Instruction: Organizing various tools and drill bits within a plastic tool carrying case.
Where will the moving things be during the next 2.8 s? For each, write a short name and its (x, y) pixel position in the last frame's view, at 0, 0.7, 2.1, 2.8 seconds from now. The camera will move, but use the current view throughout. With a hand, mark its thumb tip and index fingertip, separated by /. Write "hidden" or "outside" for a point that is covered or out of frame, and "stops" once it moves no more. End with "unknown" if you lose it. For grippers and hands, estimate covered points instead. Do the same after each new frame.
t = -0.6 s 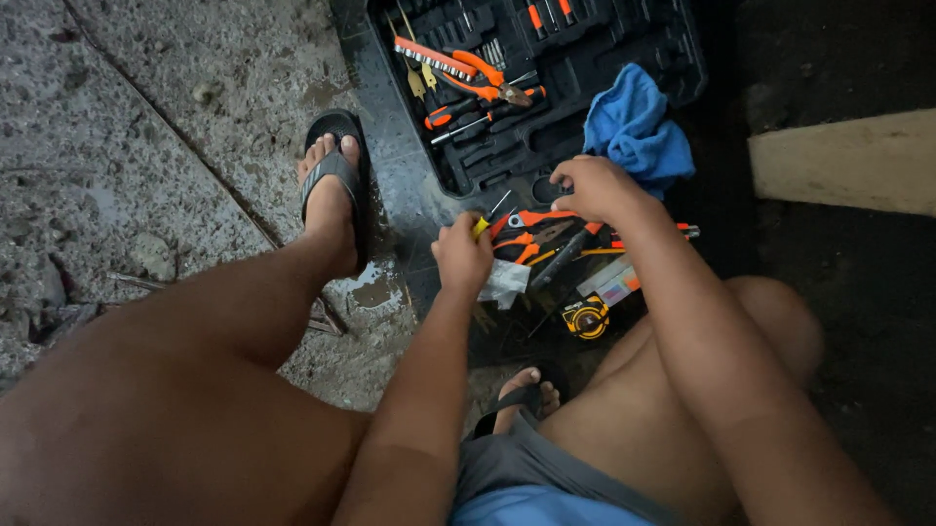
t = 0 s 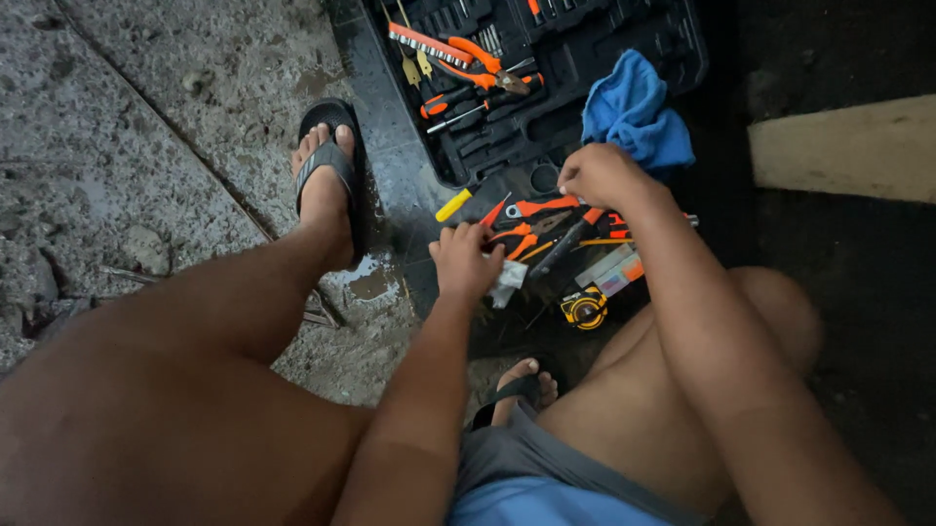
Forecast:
red tester screwdriver: (491, 215) (473, 219) (487, 207) (487, 207)
small clear plastic bag: (507, 282) (502, 278) (479, 274) (479, 274)
hammer with black and orange handle: (567, 243) (567, 243) (591, 215) (570, 205)
orange long-nose pliers: (526, 234) (526, 234) (544, 225) hidden
left hand: (500, 251)/(488, 239) (478, 244)/(464, 234) (555, 269)/(552, 238) (624, 299)/(612, 252)
right hand: (565, 191)/(564, 186) (563, 190)/(564, 178) (620, 188)/(636, 192) (623, 187)/(634, 188)

